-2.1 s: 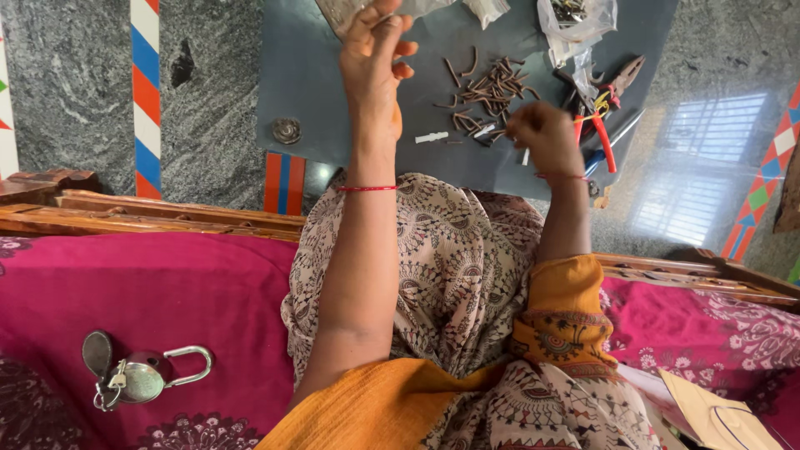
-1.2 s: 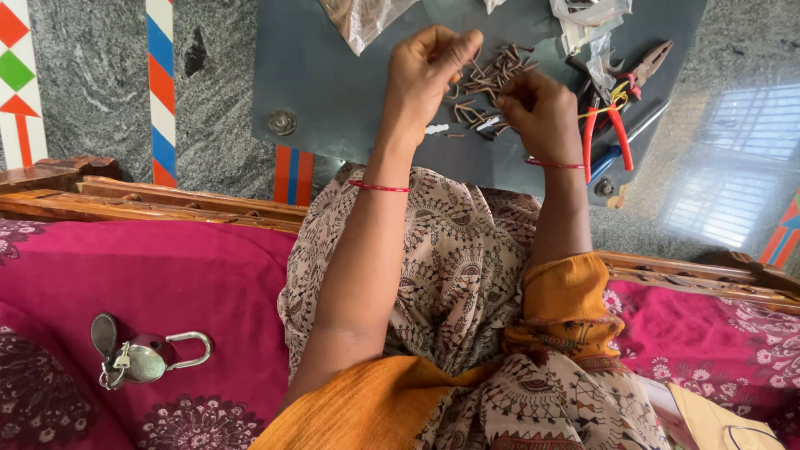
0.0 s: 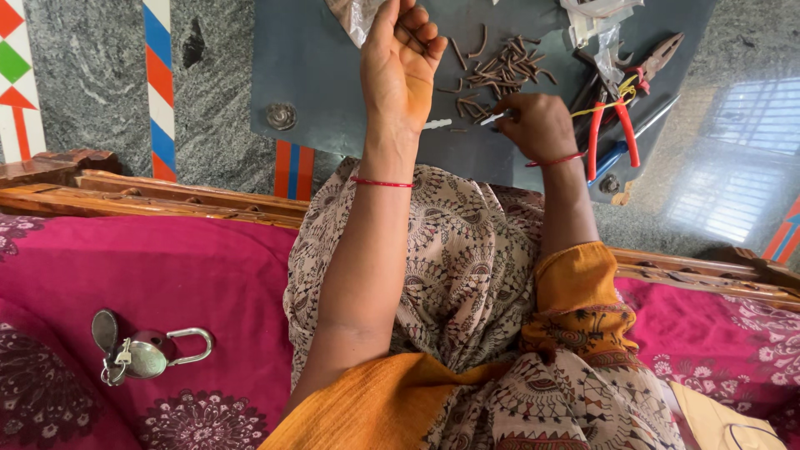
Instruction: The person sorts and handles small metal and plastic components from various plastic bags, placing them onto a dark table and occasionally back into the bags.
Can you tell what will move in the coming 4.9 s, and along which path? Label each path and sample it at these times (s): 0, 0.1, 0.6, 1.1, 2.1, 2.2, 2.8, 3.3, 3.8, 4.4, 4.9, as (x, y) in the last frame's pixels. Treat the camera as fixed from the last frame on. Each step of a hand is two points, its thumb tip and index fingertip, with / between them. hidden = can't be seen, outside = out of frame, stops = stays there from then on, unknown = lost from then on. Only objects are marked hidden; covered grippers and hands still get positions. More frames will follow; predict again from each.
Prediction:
white ribbed wall plug: (438, 124) (438, 124) (438, 124) (431, 125) (460, 49) (453, 49) (436, 54) (424, 58) (437, 51) hidden hidden
white wall plug: (492, 119) (494, 121) (557, 89) (533, 85) (476, 74) (456, 77) (437, 76) (423, 76) (427, 69) hidden hidden
left hand: (388, 2)/(407, 9) (390, 4)/(409, 8) (386, 1)/(406, 4) (378, 1)/(399, 3) (437, 22)/(466, 24) (434, 20)/(466, 22) (450, 27)/(469, 41) (412, 16)/(433, 16) (401, 14)/(445, 3) (540, 70)/(544, 17) (453, 24)/(471, 17)
right hand: (500, 118)/(497, 108) (492, 124)/(491, 115) (551, 84)/(546, 78) (435, 135)/(435, 121) (523, 68)/(491, 25) (495, 88)/(480, 27) (548, 62)/(550, 45) (529, 64)/(525, 49) (501, 54)/(510, 43) (529, 70)/(500, 54) outside

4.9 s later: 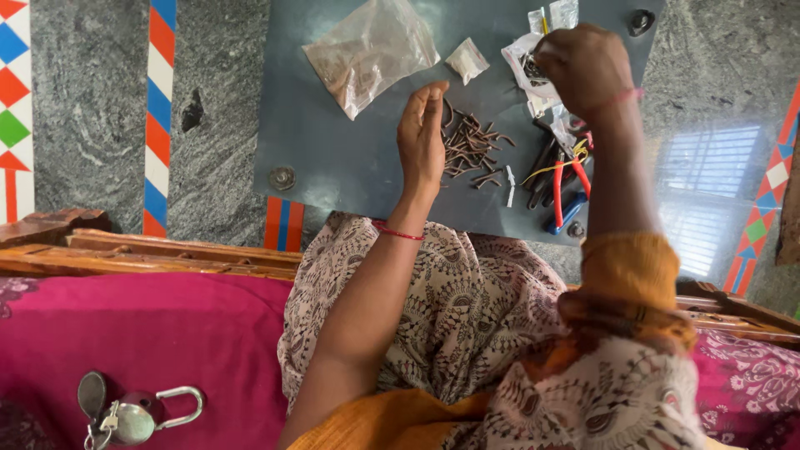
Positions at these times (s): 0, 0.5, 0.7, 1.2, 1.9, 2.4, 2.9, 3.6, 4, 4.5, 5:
white plastic bag of metal parts: (530, 70) (530, 70) (530, 70) (625, 58) (635, 66) stops
small packet of white pieces: (466, 60) (466, 60) (466, 60) (466, 60) (457, 54) (632, 57) hidden hidden hidden hidden hidden
left hand: (431, 92)/(445, 85) (428, 94)/(437, 88) (428, 94)/(435, 86) (424, 92)/(432, 87) (422, 89)/(429, 85) (421, 92)/(427, 87) (423, 89)/(430, 85) (419, 86)/(424, 81) (412, 87)/(416, 78) (413, 85)/(417, 76) (418, 82)/(420, 74)
right hand: (540, 56)/(544, 59) (561, 69)/(546, 55) (558, 73)/(542, 66) (696, 29)/(685, 34) (452, 80)/(451, 56) (631, 50)/(635, 45) (617, 81)/(612, 73) (548, 130)/(548, 101) (504, 136)/(506, 132) (533, 110)/(537, 95) (450, 146)/(454, 137)

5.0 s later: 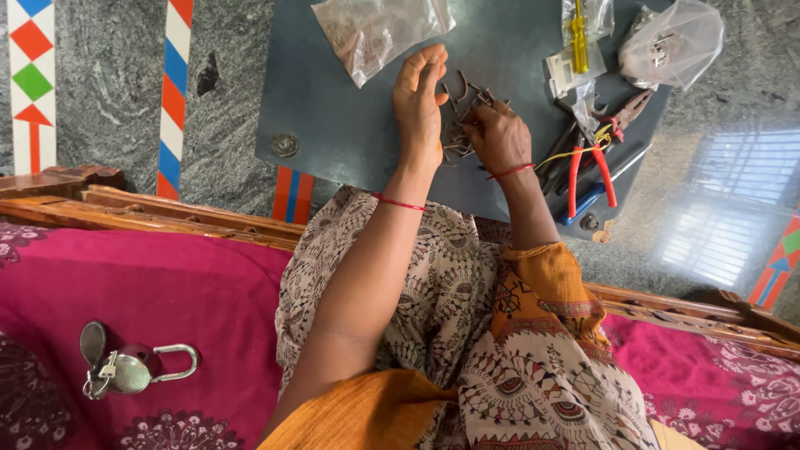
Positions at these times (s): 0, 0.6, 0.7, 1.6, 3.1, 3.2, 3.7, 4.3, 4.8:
left hand: (436, 58)/(440, 49) (444, 62)/(453, 55) (445, 61)/(454, 55) (443, 61)/(452, 55) (428, 72)/(446, 77) (431, 72)/(449, 76) (436, 74)/(449, 79) (454, 68)/(462, 56) (457, 73)/(456, 55)
right hand: (467, 129)/(471, 121) (544, 96)/(540, 86) (513, 93)/(507, 88) (468, 122)/(483, 121) (462, 109)/(470, 107) (460, 111)/(467, 108) (701, 68)/(692, 70) (518, 101)/(520, 93) (501, 119)/(504, 112)

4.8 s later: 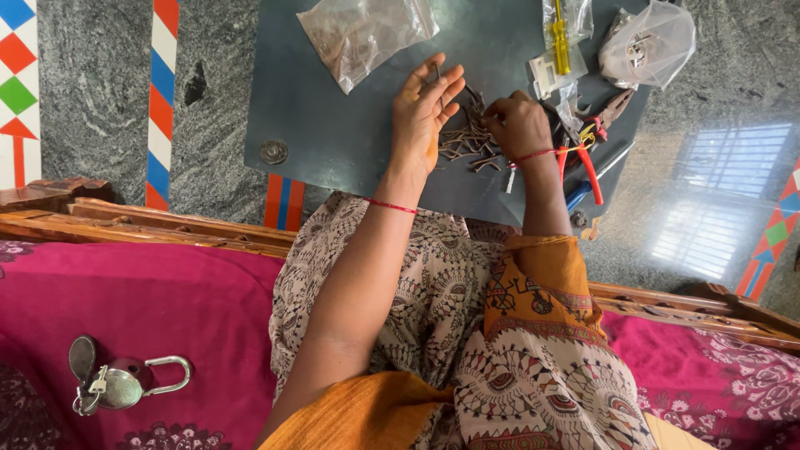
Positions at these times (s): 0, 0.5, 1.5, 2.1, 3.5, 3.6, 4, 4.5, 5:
handful of rusty nails: (471, 125) (445, 102) (424, 100) (433, 103) stops
left hand: (441, 77)/(439, 59) (433, 74)/(456, 75) (411, 69)/(432, 70) (421, 68)/(444, 73) stops
right hand: (486, 121)/(489, 114) (461, 112)/(466, 103) (491, 114)/(493, 108) (500, 91)/(504, 85) (492, 95)/(497, 92) (501, 97)/(504, 91) (488, 124)/(492, 119) (487, 108)/(491, 106) (505, 109)/(507, 104)

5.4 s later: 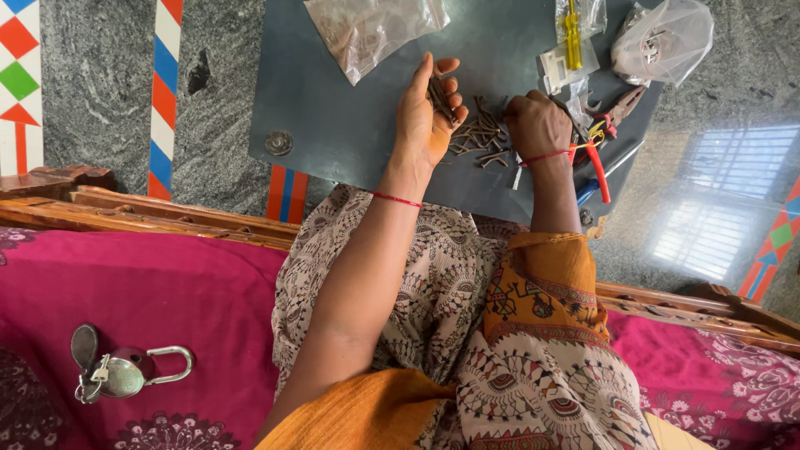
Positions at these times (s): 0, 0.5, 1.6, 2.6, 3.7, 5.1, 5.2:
handful of rusty nails: (441, 99) (444, 96) (443, 96) (439, 95) (419, 88) stops
left hand: (425, 57)/(451, 65) (427, 59)/(452, 62) (429, 60)/(451, 63) (427, 60)/(448, 61) (390, 54)/(419, 53) (401, 51)/(425, 53) (401, 51)/(426, 53)
right hand: (510, 116)/(511, 114) (476, 100)/(478, 91) (464, 102)/(471, 91) (491, 93)/(497, 90) (444, 121)/(448, 117) (475, 122)/(475, 119) (479, 116)/(479, 114)

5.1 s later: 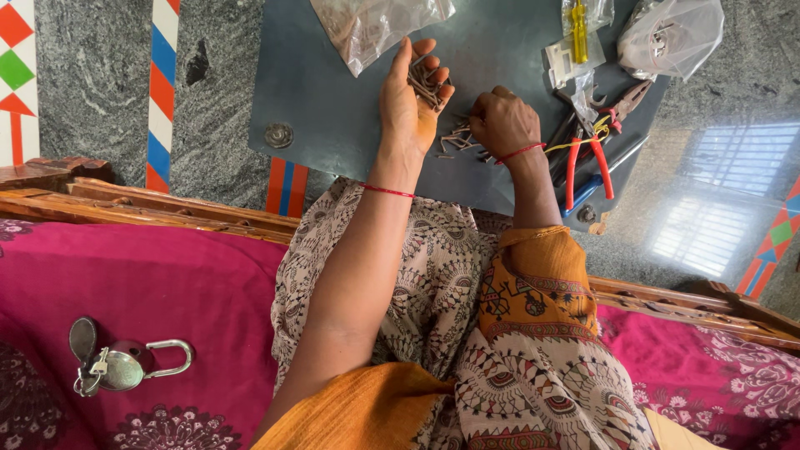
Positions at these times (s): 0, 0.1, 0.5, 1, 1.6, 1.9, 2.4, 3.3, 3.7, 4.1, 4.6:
clear zip bag of rusty nails: (375, 25) (375, 25) (375, 25) (375, 25) (375, 25) outside (464, 46) (438, 29) outside outside outside
handful of rusty nails: (425, 82) (425, 82) (438, 85) (467, 90) (501, 96) (536, 86) (478, 86) hidden hidden hidden hidden
single rusty nail: hidden hidden hidden hidden hidden hidden outside outside outside outside (393, 18)
left hand: (403, 43)/(428, 46) (403, 43)/(428, 45) (414, 48)/(441, 50) (529, 86)/(516, 58) outside outside (440, 59)/(438, 35) (424, 7)/outside outside outside outside
right hand: (477, 117)/(478, 113) (482, 110)/(482, 108) (465, 94)/(472, 89) (521, 80)/(498, 53) (532, 64)/(503, 67) (577, 57)/(537, 52) (511, 51)/(473, 45) (547, 47)/(524, 36) (466, 32)/(464, 22) (442, 1)/outside (389, 11)/outside

